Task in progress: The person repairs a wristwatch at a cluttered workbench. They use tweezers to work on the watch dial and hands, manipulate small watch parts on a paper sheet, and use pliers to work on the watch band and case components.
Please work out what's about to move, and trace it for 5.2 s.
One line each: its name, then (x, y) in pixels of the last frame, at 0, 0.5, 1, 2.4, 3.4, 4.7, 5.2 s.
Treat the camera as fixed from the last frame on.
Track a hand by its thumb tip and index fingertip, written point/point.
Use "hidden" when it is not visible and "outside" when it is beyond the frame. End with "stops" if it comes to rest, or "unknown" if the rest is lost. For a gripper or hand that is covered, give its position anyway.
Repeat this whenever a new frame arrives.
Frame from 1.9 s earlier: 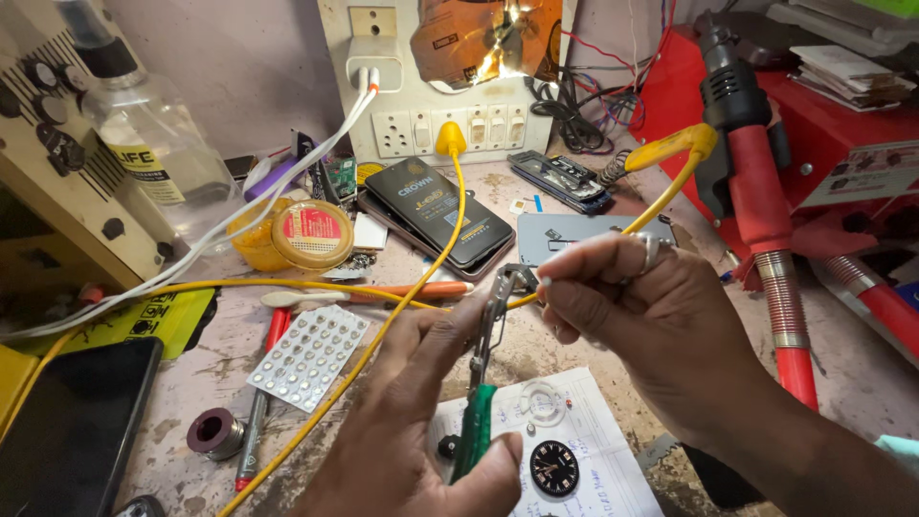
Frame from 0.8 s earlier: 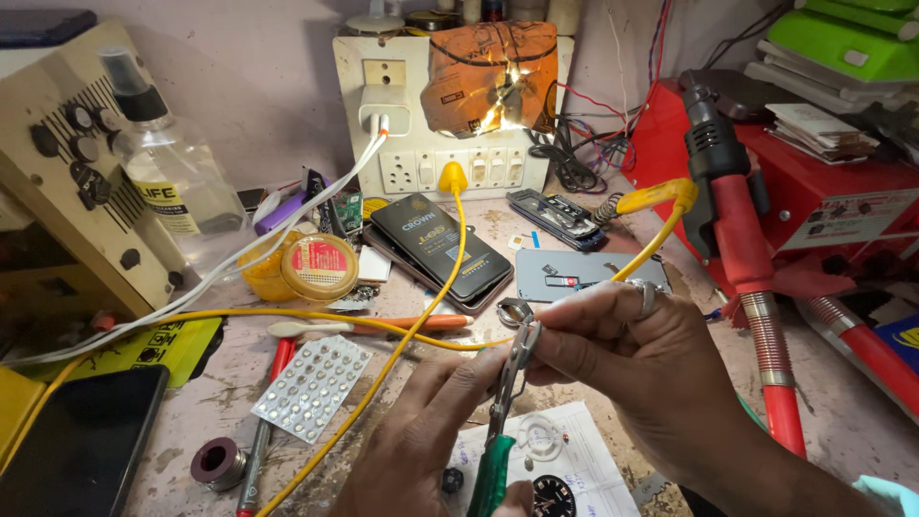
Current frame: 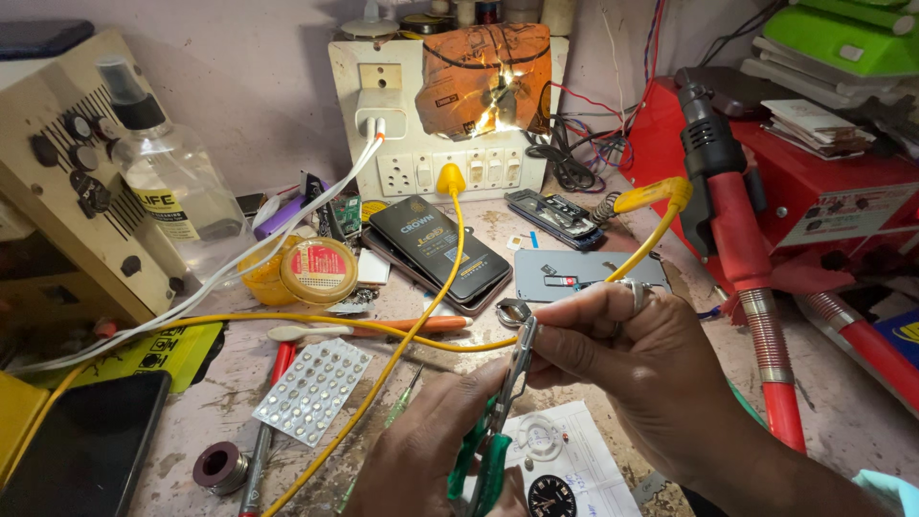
green-handled cutting pliers: (491, 428) (486, 424) (491, 430) (488, 429) (488, 432) (406, 356) (408, 359)
left hand: (506, 473)/(500, 360) (495, 462)/(499, 358) (498, 463)/(499, 367) (505, 486)/(505, 371) (504, 486)/(500, 374) (454, 404)/(422, 300) (460, 406)/(432, 309)
right hand: (551, 338)/(540, 326) (562, 326)/(534, 316) (548, 329)/(535, 355) (541, 336)/(528, 339) (542, 340)/(534, 310) (500, 402)/(503, 392) (504, 425)/(505, 414)

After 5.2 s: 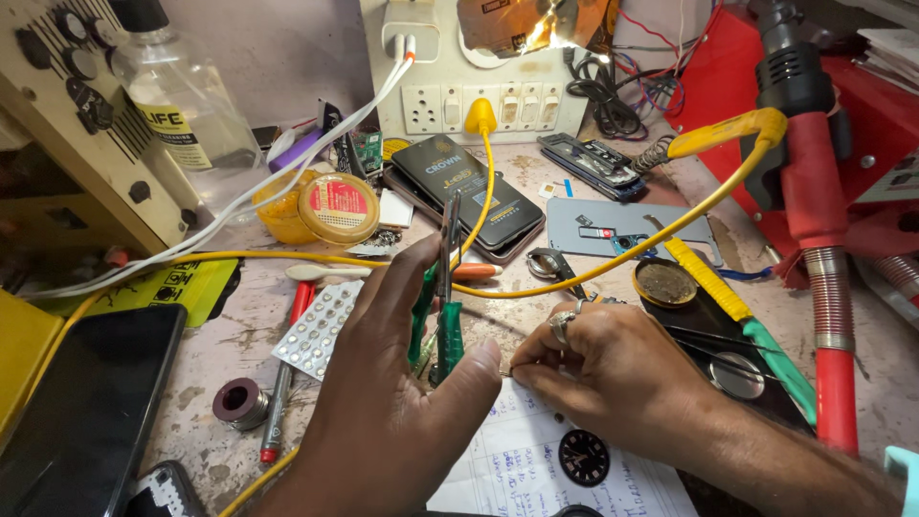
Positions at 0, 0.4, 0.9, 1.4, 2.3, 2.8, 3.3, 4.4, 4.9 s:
green-handled cutting pliers: (441, 302) (442, 303) (443, 303) (443, 303) (362, 293) (314, 306) stops
left hand: (488, 356)/(461, 253) (489, 359)/(455, 248) (490, 358)/(457, 251) (489, 359)/(462, 254) (413, 334)/(357, 237) (443, 315)/(428, 274) (464, 333)/(465, 318) (462, 315)/(465, 301) (506, 338)/(520, 331)
right hand: (525, 378)/(526, 367) (545, 379)/(529, 362) (544, 391)/(534, 376) (545, 387)/(528, 375) (513, 365)/(516, 345) (513, 367)/(515, 347) (533, 367)/(542, 362) (541, 355)/(542, 352) (542, 346)/(537, 333)

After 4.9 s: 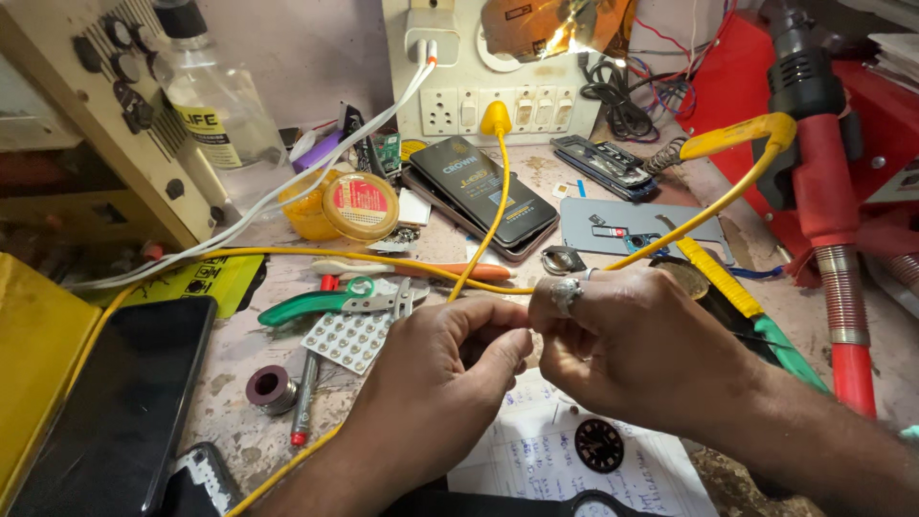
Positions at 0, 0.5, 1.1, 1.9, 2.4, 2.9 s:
tiny metal watch stem: hidden (522, 328) (542, 334) (570, 344) (573, 344) (581, 344)
left hand: (522, 333)/(534, 327) (517, 330)/(519, 339) (532, 336)/(533, 340) (554, 345)/(557, 350) (556, 348)/(562, 349) (563, 350)/(569, 352)
right hand: (555, 341)/(550, 329) (534, 342)/(539, 305) (614, 379)/(608, 364) (597, 357)/(597, 337) (599, 359)/(594, 337) (604, 358)/(604, 336)

